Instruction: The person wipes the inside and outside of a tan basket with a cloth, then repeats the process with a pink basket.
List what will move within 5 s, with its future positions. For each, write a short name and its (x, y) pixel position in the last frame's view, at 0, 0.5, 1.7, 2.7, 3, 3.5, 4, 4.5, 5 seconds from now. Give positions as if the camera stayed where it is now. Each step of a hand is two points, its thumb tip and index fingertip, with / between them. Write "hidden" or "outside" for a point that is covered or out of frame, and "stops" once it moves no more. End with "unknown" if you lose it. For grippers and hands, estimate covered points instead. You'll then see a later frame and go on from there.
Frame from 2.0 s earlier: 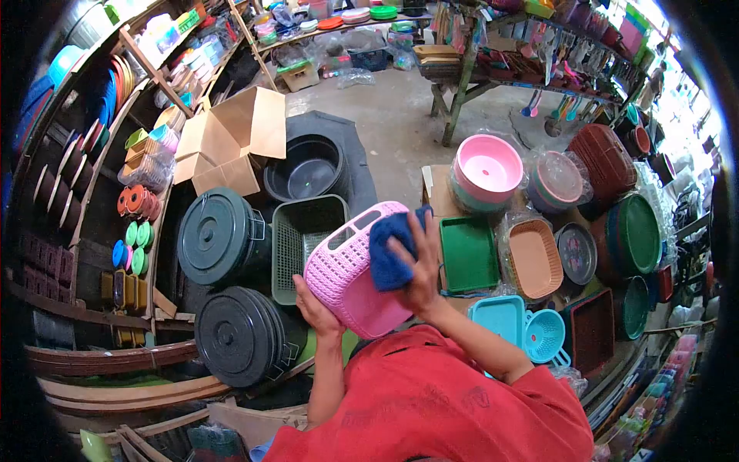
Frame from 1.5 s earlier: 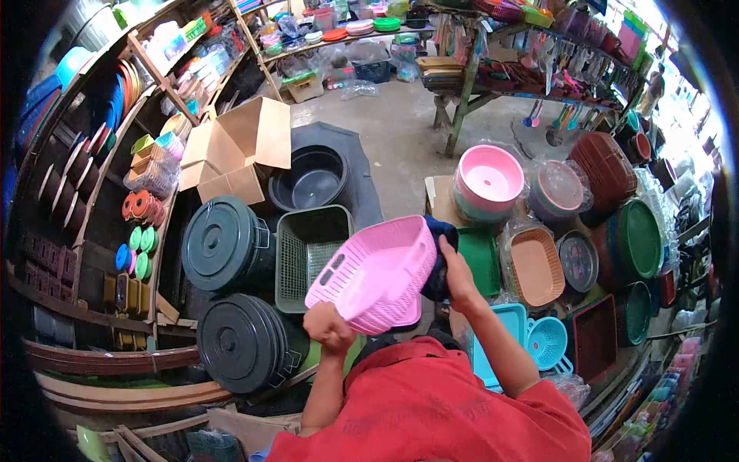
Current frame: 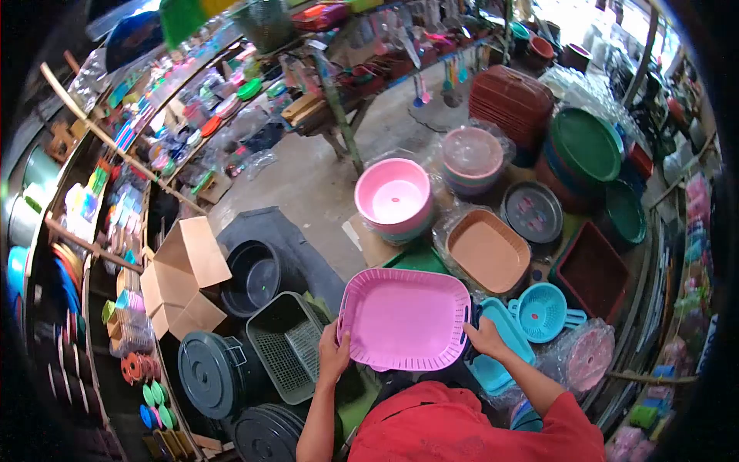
blue cloth: (471, 320) (526, 285) (496, 272) (399, 338) (399, 329) (401, 333) (386, 344) (340, 308) (321, 324)
pink plastic basket: (404, 320) (480, 255) (487, 249) stops
pink plastic basket: (389, 346) (389, 346) (389, 346) (389, 346) (383, 343) (384, 346) (378, 356) (351, 341) (343, 346)
left hand: (348, 332)/(342, 319) (438, 249)/(434, 238) (443, 274)/(438, 255) (375, 359)/(373, 361) (371, 355)/(366, 356) (368, 357)/(365, 359) (369, 376)/(363, 375) (331, 376)/(326, 369) (291, 378)/(288, 353)
right hand: (464, 325)/(473, 327) (521, 278)/(527, 288) (491, 274)/(497, 274) (398, 341)/(404, 339) (399, 332)/(402, 331) (400, 336)/(404, 335) (383, 345)/(390, 343) (340, 315)/(346, 309) (307, 345)/(317, 319)

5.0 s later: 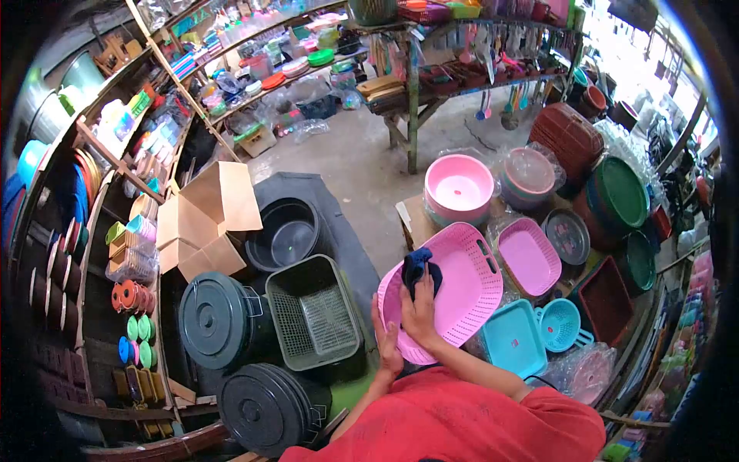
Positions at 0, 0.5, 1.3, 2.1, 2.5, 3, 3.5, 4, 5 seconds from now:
blue cloth: (419, 270) (375, 298) (405, 287) (396, 345) (412, 333) (385, 367) (390, 374) (404, 349) (367, 362)
pink plastic basket: (442, 292) (439, 289) (445, 295) (394, 285) (377, 305) (374, 303) (392, 322) (362, 304) (355, 296)
left hand: (381, 319)/(373, 296) (362, 325)/(363, 302) (377, 335)/(375, 306) (328, 334)/(333, 307) (308, 340)/(322, 312) (304, 345)/(316, 318) (318, 333)/(337, 318) (294, 341)/(313, 312) (328, 345)/(335, 325)
right hand: (399, 289)/(415, 265) (379, 322)/(374, 307) (404, 299)/(404, 288) (411, 356)/(398, 338) (431, 347)/(418, 330) (398, 387)/(387, 364) (417, 389)/(391, 371) (422, 360)/(410, 352) (389, 382)/(373, 362)

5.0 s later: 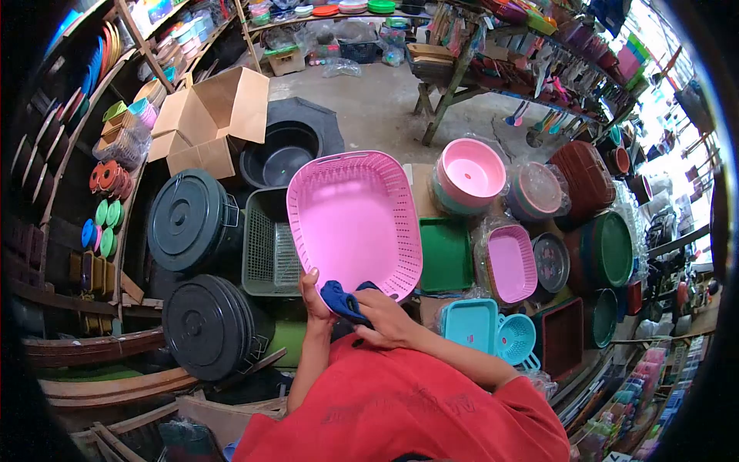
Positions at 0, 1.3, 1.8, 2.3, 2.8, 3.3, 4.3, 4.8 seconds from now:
blue cloth: (345, 300) (403, 211) (385, 221) (357, 273) (370, 259) (416, 264) (343, 273) (399, 212)
pink plastic basket: (353, 229) (409, 263) (396, 256) (364, 231) (382, 226) (352, 257) (375, 237) (358, 269)
left hand: (309, 270)/(321, 253) (362, 306)/(350, 253) (363, 302)/(341, 248) (343, 290)/(309, 250) (368, 281)/(334, 247) (274, 239)/(298, 221) (304, 266)/(324, 271) (305, 272)/(322, 291)
right hand: (361, 329)/(351, 302) (385, 235)/(409, 202) (371, 250)/(381, 217) (357, 289)/(365, 274) (369, 258)/(353, 256) (394, 290)/(381, 267) (353, 308)/(315, 275) (395, 234)/(395, 204)

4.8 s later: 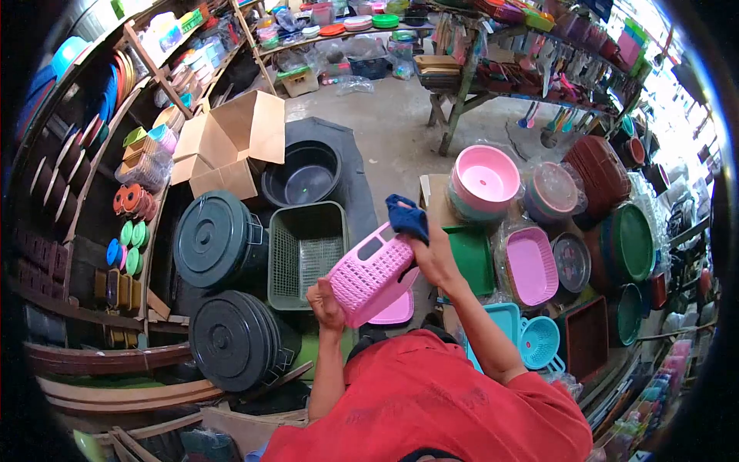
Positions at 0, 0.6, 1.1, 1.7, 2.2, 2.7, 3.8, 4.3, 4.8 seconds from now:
blue cloth: (406, 218) (361, 275) (367, 271) (363, 260) (392, 301) (388, 297) (390, 228) (365, 273) (406, 249)
pink plastic basket: (372, 274) (386, 247) (363, 239) (367, 243) (348, 248) (343, 255) (378, 286) (394, 279) (326, 263)
left hand: (321, 278)/(339, 296) (348, 281)/(350, 261) (366, 273)/(367, 252) (347, 281)/(359, 254) (290, 273)/(304, 254) (297, 289)/(313, 271) (305, 285)/(330, 258) (320, 282)/(342, 259) (258, 292)/(270, 268)
right hand: (404, 238)/(402, 211) (367, 311)/(343, 275) (376, 302)/(358, 263) (372, 289)/(357, 242) (396, 323)/(381, 298) (388, 327)/(371, 294) (389, 264)/(374, 219) (386, 291)/(354, 255) (413, 268)/(404, 240)

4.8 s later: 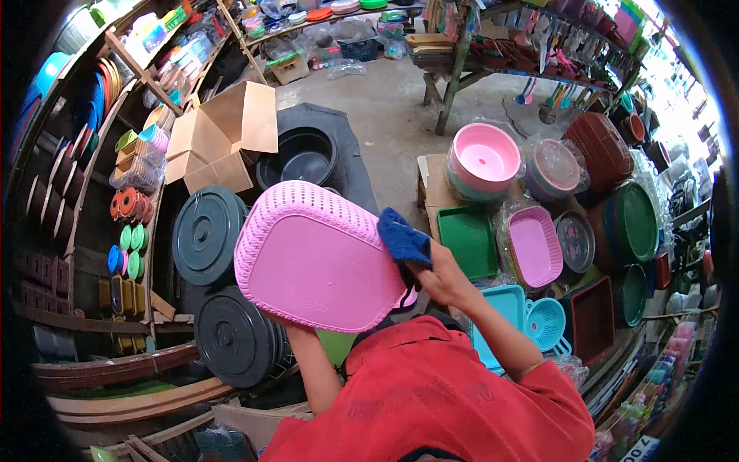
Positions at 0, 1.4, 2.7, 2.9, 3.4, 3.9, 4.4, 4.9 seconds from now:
blue cloth: (403, 240) (519, 310) (557, 287) (566, 293) (525, 259) (439, 253) (411, 284) (412, 282)
pink plastic basket: (321, 258) (481, 259) (540, 246) stops
pink plastic basket: (408, 298) (408, 298) (408, 298) (408, 298) (408, 298) (408, 298) (408, 298) (390, 281)
left hand: (253, 292)/(265, 265) (447, 244)/(443, 224) (522, 221)/(521, 213) (519, 220)/(517, 212) (474, 242)/(471, 244) (393, 265)/(395, 270) (374, 294)/(372, 299) (372, 291)/(367, 292)
right hand: (411, 261)/(401, 231) (523, 299)/(514, 308) (556, 278)/(562, 289) (562, 284)/(562, 294) (527, 265)/(530, 261) (439, 258)/(437, 252) (410, 287)/(415, 288) (411, 285)/(415, 286)

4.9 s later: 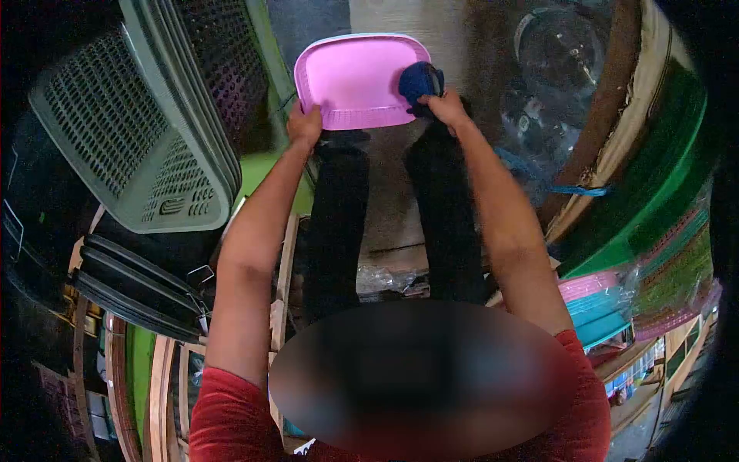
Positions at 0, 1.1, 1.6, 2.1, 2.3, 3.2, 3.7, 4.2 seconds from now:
blue cloth: (420, 85) (462, 263) hidden hidden hidden hidden hidden outside
pink plastic basket: (361, 82) (368, 334) hidden hidden hidden hidden hidden hidden
left hand: (315, 105)/(302, 100) (301, 402)/(276, 363) unknown
right hand: (417, 100)/(425, 96) (470, 288)/(496, 250) unknown

